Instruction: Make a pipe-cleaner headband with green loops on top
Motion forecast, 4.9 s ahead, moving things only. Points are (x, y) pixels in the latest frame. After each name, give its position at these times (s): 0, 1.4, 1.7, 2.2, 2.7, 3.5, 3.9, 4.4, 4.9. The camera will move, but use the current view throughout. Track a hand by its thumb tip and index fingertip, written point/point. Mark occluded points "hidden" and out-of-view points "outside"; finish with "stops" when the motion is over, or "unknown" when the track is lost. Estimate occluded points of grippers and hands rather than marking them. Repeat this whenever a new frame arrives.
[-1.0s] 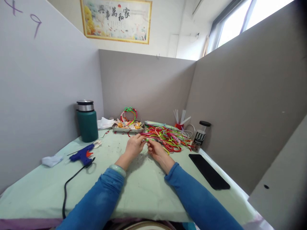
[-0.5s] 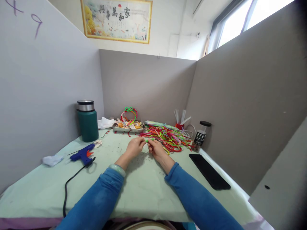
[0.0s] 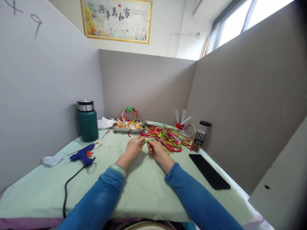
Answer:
thin headband with green-wrapped end: (146, 140) (148, 140) (147, 141) (147, 141) (146, 143) (144, 143) (142, 142) stops
left hand: (143, 142)/(145, 143) (147, 142)/(148, 140) (146, 142)/(146, 147) (146, 145)/(147, 144) (145, 145)/(143, 151) (143, 148)/(143, 151) (143, 148)/(142, 152) stops
right hand: (148, 139)/(149, 144) (149, 139)/(151, 142) (148, 139)/(150, 143) (149, 139)/(151, 144) (146, 142)/(149, 145) (146, 145)/(146, 150) (146, 145)/(146, 150) (172, 134)/(170, 134) (176, 136)/(176, 139)

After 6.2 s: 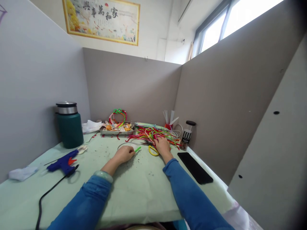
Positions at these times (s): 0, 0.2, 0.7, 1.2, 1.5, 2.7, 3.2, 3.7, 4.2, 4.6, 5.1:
thin headband with green-wrapped end: (130, 146) (128, 146) (123, 147) (124, 147) (123, 147) (120, 149) (120, 148) (128, 148) stops
red pipe cleaner: hidden hidden hidden hidden hidden hidden (143, 122) (131, 137) (129, 136) (137, 131) (126, 129)
left hand: (134, 152)/(133, 155) (134, 152)/(133, 156) (134, 152)/(133, 155) (134, 152)/(133, 155) (134, 153)/(134, 155) (134, 153)/(134, 154) (135, 150)/(135, 151) (130, 138)/(131, 141) (125, 141)/(127, 139) (136, 138)/(136, 136) unknown
right hand: (155, 139)/(157, 139) (154, 135)/(154, 135) (145, 132)/(145, 132) unknown

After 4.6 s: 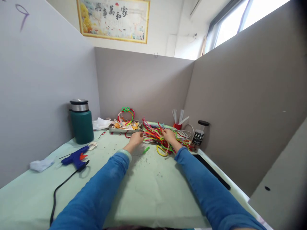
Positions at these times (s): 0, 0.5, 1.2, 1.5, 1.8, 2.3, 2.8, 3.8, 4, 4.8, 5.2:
red pipe cleaner: (145, 130) (134, 127) (118, 124) (116, 124) (122, 122) (153, 118) (151, 121) (178, 127) (168, 128) (156, 140) (154, 137)
pink pipe cleaner: hidden hidden (127, 138) (127, 138) (127, 138) (139, 134) (134, 135) (125, 141) stops
right hand: (163, 132)/(162, 134) (163, 137)/(162, 133) (171, 137)/(169, 136) (164, 138)/(162, 132) (146, 132)/(144, 123) (149, 124)/(146, 128) (153, 129)/(152, 135) (176, 128)/(176, 131) (165, 128)/(167, 133) (156, 136)/(158, 141) (157, 136)/(157, 142)

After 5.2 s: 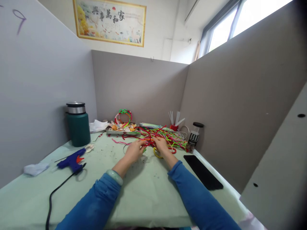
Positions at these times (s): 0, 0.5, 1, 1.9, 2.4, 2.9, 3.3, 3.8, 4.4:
red pipe cleaner: (151, 139) (154, 135) (145, 141) (147, 142) (152, 139) (144, 146) (141, 148) (142, 147) (141, 154)
left hand: (145, 147)/(146, 148) (147, 148)/(147, 148) (145, 142)/(144, 146) (145, 148)/(144, 151) (150, 154)/(146, 156) (144, 144)/(143, 145) (144, 146)/(142, 147) (146, 147)/(143, 150) (145, 144)/(143, 145)
right hand: (154, 137)/(154, 143) (155, 137)/(157, 144) (146, 140)/(147, 144) (148, 139)/(151, 144) (151, 138)/(153, 143) (140, 148)/(142, 152) (146, 140)/(146, 145) (144, 143)/(146, 145) (144, 143)/(146, 147)

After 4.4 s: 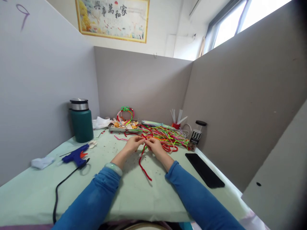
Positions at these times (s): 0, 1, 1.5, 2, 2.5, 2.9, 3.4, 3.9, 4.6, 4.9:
red pipe cleaner: (143, 151) (141, 154) (140, 155) (140, 157) (140, 156) (139, 156) (139, 157) (141, 157) (150, 156) (150, 156)
scissors with yellow and red handles: hidden hidden (162, 145) (164, 142) (165, 145) (165, 145) (165, 146) (153, 137) (156, 139) (156, 139)
right hand: (145, 140)/(147, 144) (146, 140)/(146, 145) (164, 144)/(165, 143) (171, 140)/(171, 139) (166, 144)/(167, 143) (168, 143)/(167, 143) (163, 133)/(164, 135) (157, 131)/(157, 136) (161, 133)/(159, 139) (162, 133)/(159, 139)

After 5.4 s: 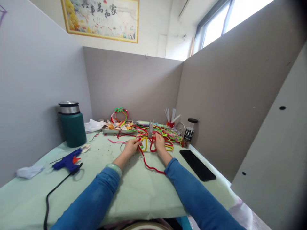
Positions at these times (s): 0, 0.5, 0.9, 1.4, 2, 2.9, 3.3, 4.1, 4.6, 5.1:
red pipe cleaner: (143, 156) (143, 154) (134, 156) (137, 155) (139, 154) (128, 152) (128, 151) (126, 154) stops
left hand: (143, 141)/(142, 146) (142, 141)/(141, 146) (138, 136)/(141, 139) (139, 135)/(143, 136) (141, 140)/(141, 140) (132, 136)/(130, 136) (130, 136)/(129, 137) (133, 139)/(131, 139) stops
right hand: (157, 133)/(154, 138) (146, 143)/(148, 133) (147, 136)/(149, 134) (139, 141)/(141, 140) (139, 141)/(142, 136) (143, 147)/(144, 139) (143, 147)/(145, 139) (146, 147)/(145, 139) stops

